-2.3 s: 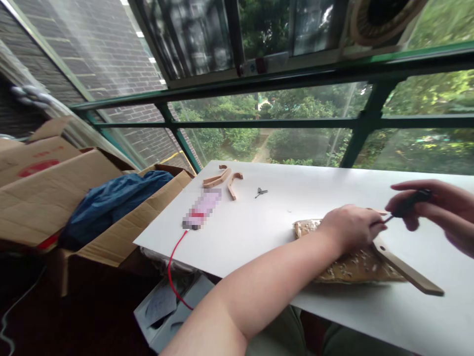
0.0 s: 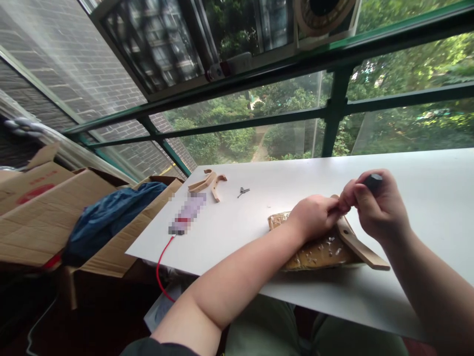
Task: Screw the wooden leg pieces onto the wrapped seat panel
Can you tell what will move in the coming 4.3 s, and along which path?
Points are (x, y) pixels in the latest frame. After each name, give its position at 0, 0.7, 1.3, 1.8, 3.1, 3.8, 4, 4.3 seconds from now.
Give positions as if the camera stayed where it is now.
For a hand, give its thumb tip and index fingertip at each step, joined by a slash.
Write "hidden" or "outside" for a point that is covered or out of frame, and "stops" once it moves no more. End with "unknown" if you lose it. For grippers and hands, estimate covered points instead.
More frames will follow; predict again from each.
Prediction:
left hand: (345, 213)/(343, 213) (350, 214)/(347, 212) (347, 209)/(347, 213) (339, 223)/(348, 213) (350, 211)/(347, 213) stops
right hand: (355, 187)/(362, 183) (359, 193)/(363, 184) (365, 188)/(369, 175) (369, 183)/(377, 180) (389, 187)/(375, 164) (368, 183)/(364, 172) (364, 184)/(360, 173) (363, 183)/(359, 172)

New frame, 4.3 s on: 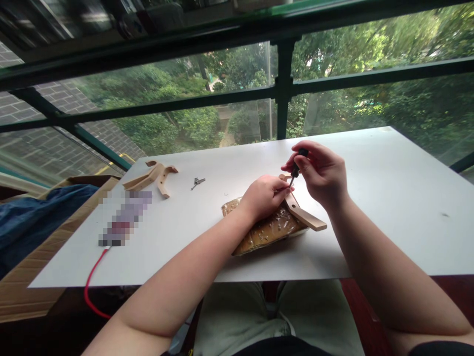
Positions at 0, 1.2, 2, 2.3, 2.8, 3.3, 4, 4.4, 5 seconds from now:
left hand: (292, 190)/(293, 191) (284, 203)/(290, 192) (287, 199)/(290, 192) (288, 200)/(289, 193) stops
right hand: (297, 160)/(294, 150) (301, 165)/(302, 143) (296, 169)/(294, 150) (293, 171)/(293, 154) (294, 176)/(290, 151) (291, 174)/(293, 147) (301, 174)/(296, 150) (296, 173)/(297, 154) (296, 168)/(299, 158)

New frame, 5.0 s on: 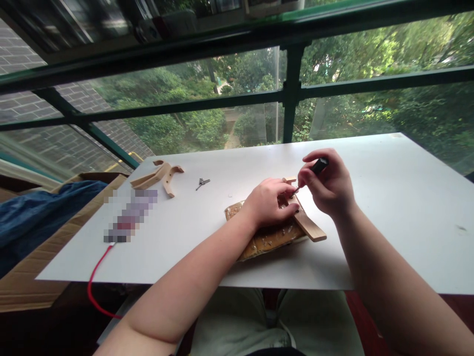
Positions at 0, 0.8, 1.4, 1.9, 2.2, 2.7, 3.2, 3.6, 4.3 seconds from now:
left hand: (297, 206)/(297, 195) (296, 206)/(299, 193) (297, 204)/(297, 193) (296, 203)/(295, 193) (296, 204)/(295, 195) (294, 193)/(295, 192) (294, 192)/(295, 195) (294, 192)/(295, 195) (290, 197)/(297, 193)
right hand: (304, 173)/(307, 163) (310, 165)/(321, 168) (313, 162)/(315, 164) (304, 170)/(307, 165) (303, 169)/(311, 165) (302, 171)/(311, 168) (307, 177)/(315, 143) (307, 171)/(309, 149) (305, 168)/(320, 155)

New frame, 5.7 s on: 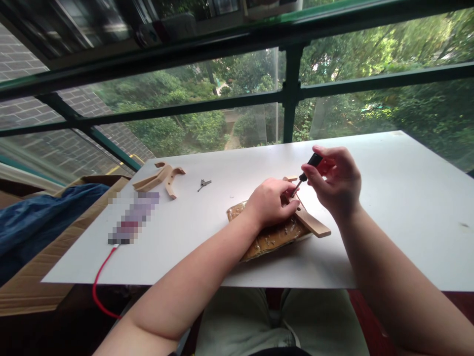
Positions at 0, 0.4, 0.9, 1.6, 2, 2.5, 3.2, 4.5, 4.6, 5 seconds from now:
right hand: (303, 172)/(313, 154) (307, 173)/(309, 151) (302, 171)/(316, 146) (304, 170)/(311, 155) (314, 172)/(310, 150) (312, 167)/(307, 152) (309, 163)/(312, 157) (302, 169)/(306, 164) (303, 169)/(307, 156) (313, 169)/(309, 151)

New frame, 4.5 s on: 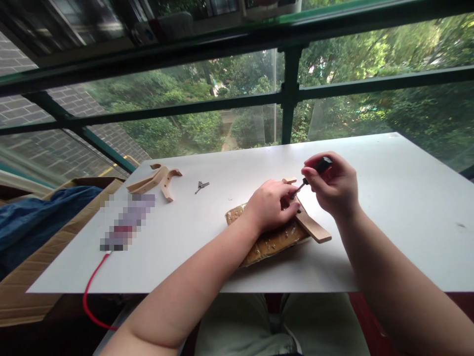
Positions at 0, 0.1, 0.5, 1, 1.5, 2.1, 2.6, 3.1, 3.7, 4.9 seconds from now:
left hand: (297, 204)/(299, 197) (297, 204)/(299, 195) (291, 207)/(298, 190) (290, 207)/(288, 202) (288, 207)/(285, 205) (292, 208)/(281, 174) (291, 209)/(289, 176) stops
right hand: (303, 171)/(308, 166) (305, 171)/(308, 158) (315, 172)/(311, 153) (311, 166)/(309, 150) (305, 172)/(312, 164) (317, 174)/(318, 163) (312, 171)/(310, 151) (305, 173)/(313, 169) (304, 169)/(308, 161) (310, 163)/(313, 155)

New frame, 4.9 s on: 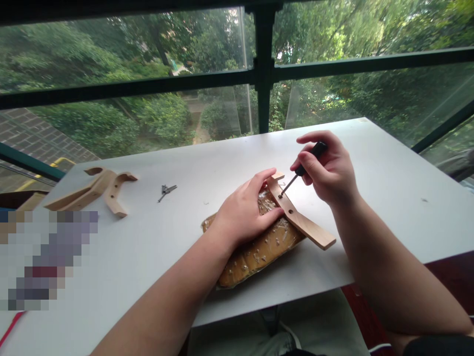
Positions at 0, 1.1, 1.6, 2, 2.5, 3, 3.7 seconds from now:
right hand: (301, 154)/(303, 143) (300, 160)/(305, 155) (300, 155)/(308, 136) (311, 159)/(304, 144) (302, 161)/(308, 157) (301, 158)/(304, 147) (298, 166)/(309, 162)

